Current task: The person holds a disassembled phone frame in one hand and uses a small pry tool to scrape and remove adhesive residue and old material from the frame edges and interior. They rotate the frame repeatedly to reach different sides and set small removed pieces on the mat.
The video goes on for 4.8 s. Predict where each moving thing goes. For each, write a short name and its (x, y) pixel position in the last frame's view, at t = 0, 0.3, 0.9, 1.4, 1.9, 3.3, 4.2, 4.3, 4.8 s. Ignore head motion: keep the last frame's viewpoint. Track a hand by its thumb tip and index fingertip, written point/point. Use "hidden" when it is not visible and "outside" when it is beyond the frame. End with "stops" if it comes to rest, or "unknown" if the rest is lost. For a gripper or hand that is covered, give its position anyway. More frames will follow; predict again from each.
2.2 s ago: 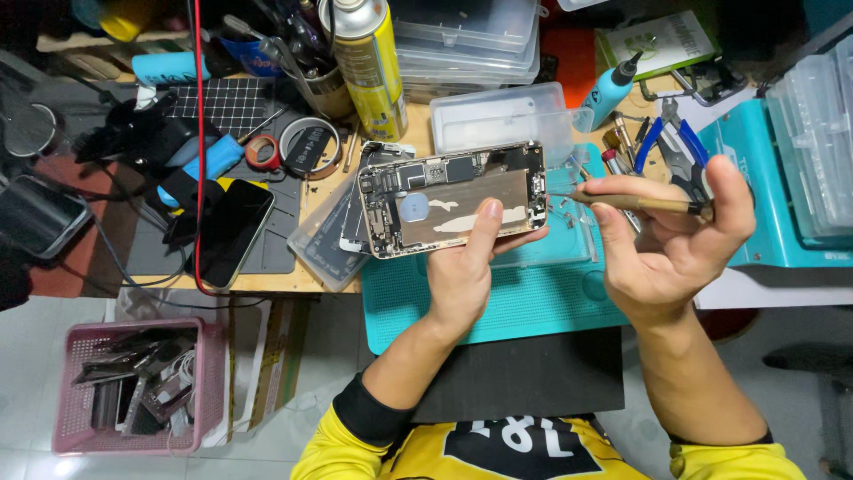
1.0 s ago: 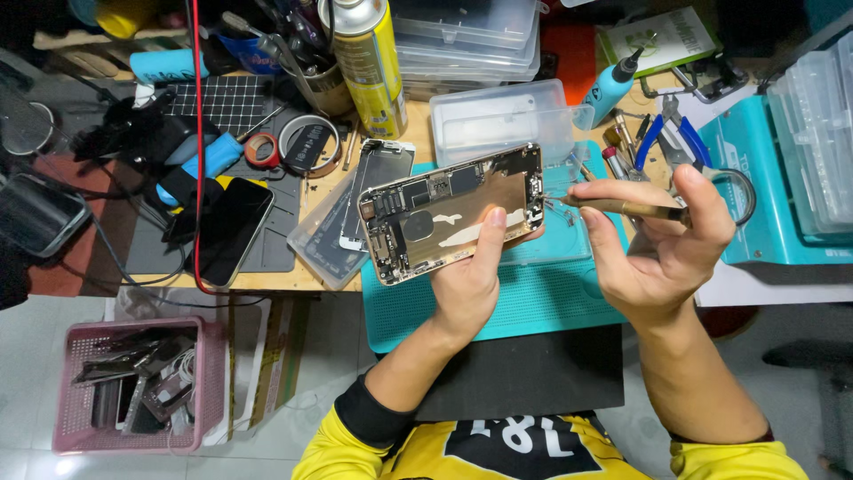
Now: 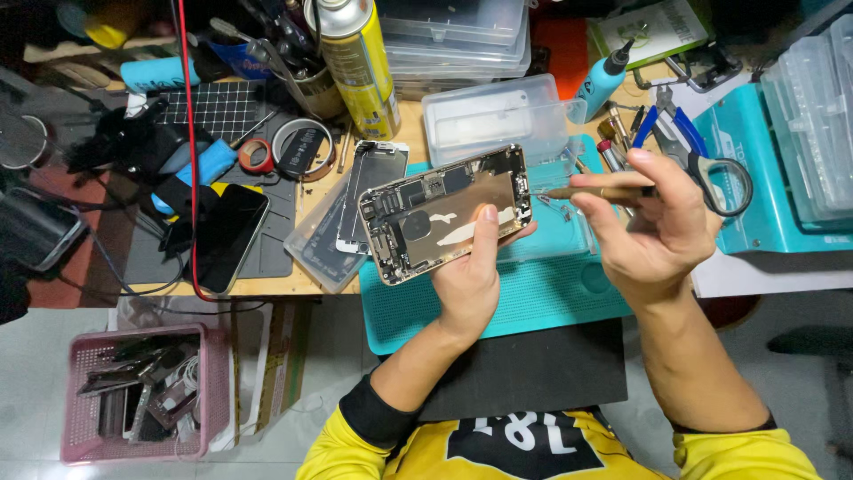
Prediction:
gold disassembled phone frame: (446, 213) (441, 215) (446, 214) (449, 203) (448, 203) (458, 206) (464, 188) (462, 185) (469, 174)
brass precision screwdriver: (598, 192) (596, 191) (614, 197) (597, 185) (601, 179) (622, 165) (551, 153) (544, 157) (554, 164)
left hand: (490, 215)/(508, 202) (484, 214)/(502, 203) (497, 216)/(500, 210) (491, 213)/(497, 204) (490, 213)/(493, 205) (498, 223)/(503, 213) (475, 219)/(461, 173) (476, 211)/(465, 199) (486, 207)/(477, 201)
right hand: (580, 188)/(634, 146) (577, 191)/(626, 149) (583, 210)/(683, 160) (566, 200)/(624, 129) (575, 190)/(644, 122) (591, 170)/(684, 115) (533, 175)/(589, 89) (526, 177)/(581, 95) (535, 183)/(595, 101)

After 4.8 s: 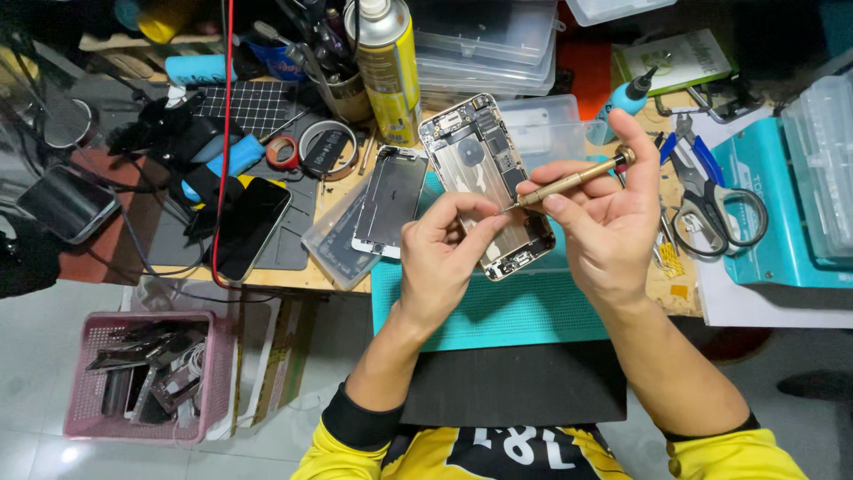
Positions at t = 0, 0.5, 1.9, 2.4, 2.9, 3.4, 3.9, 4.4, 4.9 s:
gold disassembled phone frame: (486, 185) (485, 185) (460, 171) (445, 162) (441, 163) (441, 164) (446, 155) (458, 152) (448, 150)
brass precision screwdriver: (570, 181) (578, 184) (610, 199) (616, 199) (603, 201) (599, 202) (595, 196) (599, 194) (602, 196)
left hand: (501, 218)/(492, 212) (498, 218)/(494, 212) (484, 208)/(462, 169) (478, 205)/(466, 194) (477, 208)/(465, 199) (476, 209)/(466, 201) (479, 204)/(471, 198) (484, 204)/(477, 197) (471, 203)/(364, 158)
right hand: (551, 199)/(615, 124) (557, 202)/(628, 126) (575, 208)/(660, 158) (587, 205)/(675, 157) (575, 206)/(655, 165) (570, 207)/(649, 164) (580, 204)/(636, 156) (577, 190)/(626, 143) (578, 193)/(639, 154)

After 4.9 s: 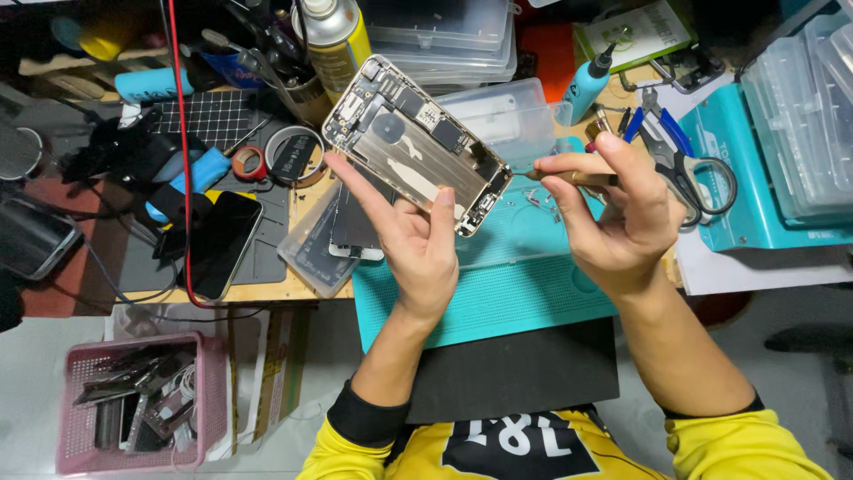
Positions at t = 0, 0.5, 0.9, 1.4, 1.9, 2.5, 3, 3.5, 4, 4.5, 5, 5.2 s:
gold disassembled phone frame: (417, 145) (415, 131) (409, 133) (400, 136) (396, 135) (393, 131) (418, 131) (426, 132) (422, 130) (424, 134) (356, 168) (351, 169)
brass precision screwdriver: (573, 177) (554, 184) (548, 193) (548, 190) (527, 194) (522, 195) (547, 189) (559, 190) (571, 188) (595, 190) (576, 169) (554, 174)
left hand: (446, 197)/(332, 161) (426, 172)/(453, 155) (478, 181)/(482, 173) (481, 179)/(480, 177) (477, 174)/(478, 172) (472, 169)/(470, 167) (492, 172)/(493, 170) (501, 175)/(498, 172) (499, 174)/(500, 171) (496, 178)/(498, 173) (405, 206)/(402, 191) (398, 214)/(362, 184)
right hand: (551, 177)/(605, 133) (530, 180)/(567, 155) (525, 185)/(566, 169) (519, 186)/(576, 162) (524, 188)/(528, 192) (516, 190)/(530, 186) (520, 188)/(554, 170) (546, 195)/(571, 178) (554, 187)/(591, 165) (576, 197)/(651, 151) (569, 176)/(572, 161) (544, 183)/(547, 170)

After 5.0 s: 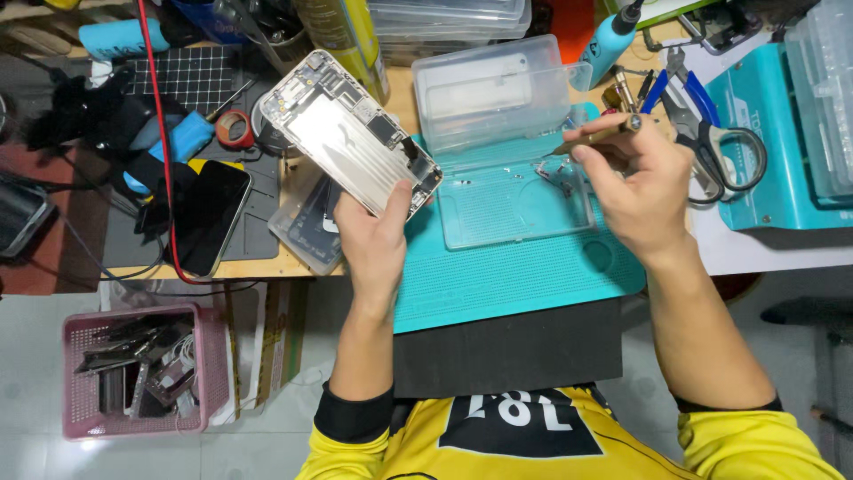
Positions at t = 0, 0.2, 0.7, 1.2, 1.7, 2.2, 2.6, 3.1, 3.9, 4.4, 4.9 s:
gold disassembled phone frame: (350, 136) (345, 137) (365, 138) (347, 146) (334, 148) (337, 147) (339, 147) (358, 153) (469, 123) (465, 122) (452, 129)
brass precision screwdriver: (589, 139) (565, 143) (578, 147) (512, 162) (508, 160) (530, 144) (498, 153) (512, 149) (619, 182) (612, 184) (629, 174)
left hand: (404, 178)/(401, 161) (397, 186)/(358, 154) (396, 178)/(364, 147) (379, 190)/(350, 155) (378, 189)/(345, 160) (380, 190)/(347, 162) (382, 189)/(349, 159) (400, 191)/(380, 154) (522, 202)/(510, 187) (515, 204)/(508, 191) (496, 192)/(454, 134)
right hand: (582, 146)/(586, 130) (553, 154)/(557, 140) (567, 154)/(573, 141) (504, 175)/(506, 164) (500, 173)/(501, 159) (520, 153)/(523, 140) (491, 162)/(490, 150) (506, 157)/(507, 142) (603, 189)/(621, 174) (595, 192)/(616, 177) (607, 180)/(634, 157)

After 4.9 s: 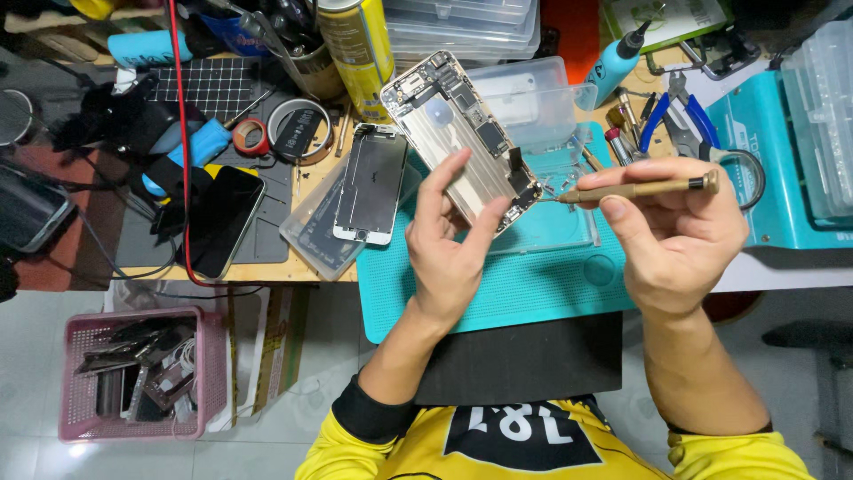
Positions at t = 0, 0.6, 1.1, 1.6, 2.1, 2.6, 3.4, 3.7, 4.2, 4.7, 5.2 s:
gold disassembled phone frame: (461, 143) (459, 127) (463, 125) (459, 126) (455, 126) (446, 126) (451, 133) (462, 135) (459, 135) (455, 134) (446, 124)
brass precision screwdriver: (632, 191) (580, 209) (574, 218) (564, 219) (559, 219) (558, 220) (584, 208) (594, 190) (587, 190) (587, 195) (556, 219)
left hand: (502, 205)/(463, 148) (474, 186)/(381, 128) (478, 182)/(396, 122) (481, 191)/(395, 132) (484, 188)/(454, 151) (474, 187)/(437, 140) (474, 189)/(398, 134) (473, 184)/(407, 125) (471, 185)/(409, 126) (470, 186)/(402, 131) (473, 194)/(391, 141)
right hand: (610, 196)/(637, 175) (564, 213)/(629, 168) (561, 223)/(619, 179) (550, 220)/(597, 184) (544, 218)/(584, 190) (546, 221)/(589, 191) (569, 217)/(638, 169) (579, 200)/(641, 149) (573, 201)/(630, 147) (572, 205)/(627, 153) (542, 220)/(581, 188)

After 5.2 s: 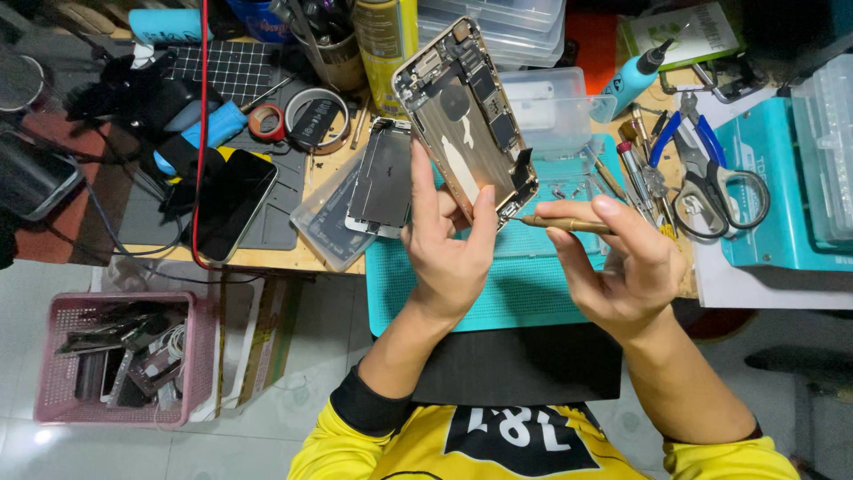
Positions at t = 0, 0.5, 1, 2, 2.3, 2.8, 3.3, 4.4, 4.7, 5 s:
gold disassembled phone frame: (465, 124) (466, 127) (458, 121) (458, 162) (455, 166) (455, 170) (448, 180) (466, 143) (407, 151) (399, 154)
brass precision screwdriver: (570, 224) (560, 221) (561, 207) (598, 173) (591, 174) (602, 186) (635, 204) (648, 188) (565, 197) (565, 198)
left hand: (486, 195)/(411, 137) (483, 192)/(416, 137) (480, 176)/(462, 152) (503, 188)/(518, 196) (499, 188)/(515, 200) (501, 196)/(514, 204) (501, 205)/(514, 208) (504, 184)/(512, 186) (447, 180)/(448, 171) (435, 183)/(440, 176)
right hand: (554, 225)/(600, 195) (544, 218)/(579, 183) (552, 213)/(587, 184) (578, 186)/(637, 137) (565, 187)/(622, 134) (579, 192)/(642, 148) (603, 204)/(719, 167) (629, 175)/(631, 174) (551, 208)/(561, 197) (555, 207)/(568, 203)

